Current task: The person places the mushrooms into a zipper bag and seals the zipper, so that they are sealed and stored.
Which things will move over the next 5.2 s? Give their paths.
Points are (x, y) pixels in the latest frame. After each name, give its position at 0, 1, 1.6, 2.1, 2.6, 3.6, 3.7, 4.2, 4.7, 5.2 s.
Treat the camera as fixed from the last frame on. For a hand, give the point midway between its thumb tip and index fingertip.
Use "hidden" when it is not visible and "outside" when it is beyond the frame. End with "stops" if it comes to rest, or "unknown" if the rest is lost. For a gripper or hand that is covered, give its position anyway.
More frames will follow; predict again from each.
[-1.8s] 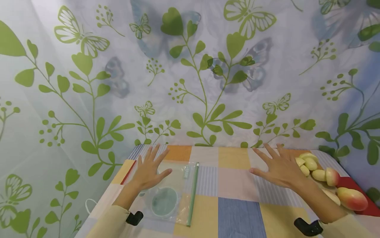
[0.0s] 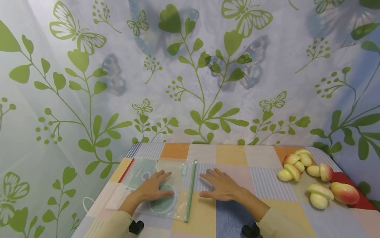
left hand: (174, 183) (175, 186) (173, 184) (171, 180) (174, 178) (179, 181) (179, 181) (177, 178) (178, 178) (181, 175)
right hand: (203, 185) (195, 189) (194, 189) unknown

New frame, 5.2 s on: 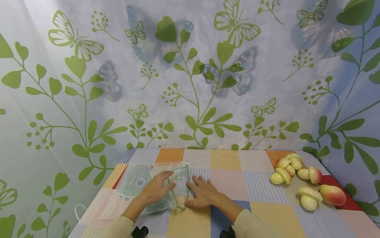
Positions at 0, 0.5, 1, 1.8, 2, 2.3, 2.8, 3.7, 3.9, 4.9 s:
left hand: (176, 179) (172, 184) (178, 190) (182, 197) (181, 196) stops
right hand: (188, 193) (188, 193) (188, 193) (188, 193) (189, 193) (188, 193) (192, 189) (219, 178) (223, 177) (250, 179)

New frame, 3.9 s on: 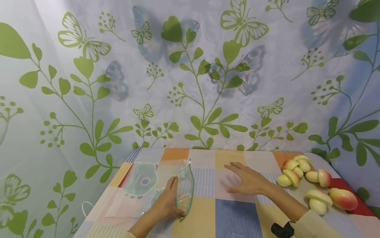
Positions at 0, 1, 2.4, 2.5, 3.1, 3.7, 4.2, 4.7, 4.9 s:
yellow toy mushroom with reddish cap: (319, 201) (319, 201) (319, 201) (319, 201) (319, 201) (317, 199) (312, 197) (308, 195) (304, 194)
right hand: (228, 178) (256, 181) (317, 199) (319, 199) (325, 200) (324, 202) (316, 197) (311, 194) (309, 194)

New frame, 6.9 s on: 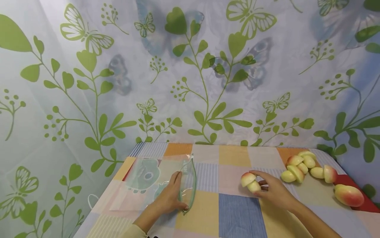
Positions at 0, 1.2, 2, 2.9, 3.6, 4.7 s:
yellow toy mushroom with reddish cap: (251, 182) (214, 177) (193, 172) (187, 170) (185, 169) (179, 170)
right hand: (255, 183) (218, 177) (197, 173) (192, 173) stops

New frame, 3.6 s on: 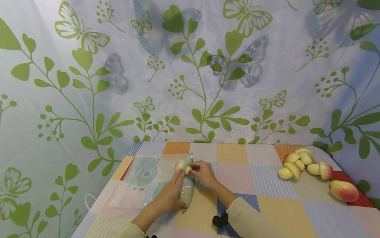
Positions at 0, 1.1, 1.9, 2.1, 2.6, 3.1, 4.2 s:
right hand: (191, 169) (191, 169) (204, 168) (208, 167) (217, 166) (230, 168) (262, 169)

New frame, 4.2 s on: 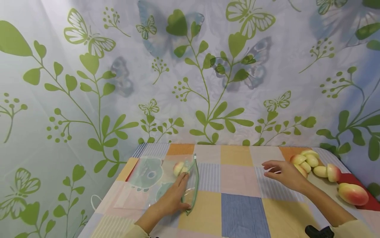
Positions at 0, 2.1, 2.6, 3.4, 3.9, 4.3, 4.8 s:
yellow toy mushroom with red cap: (353, 194) hidden hidden (341, 178) (326, 174) (317, 172) (303, 171)

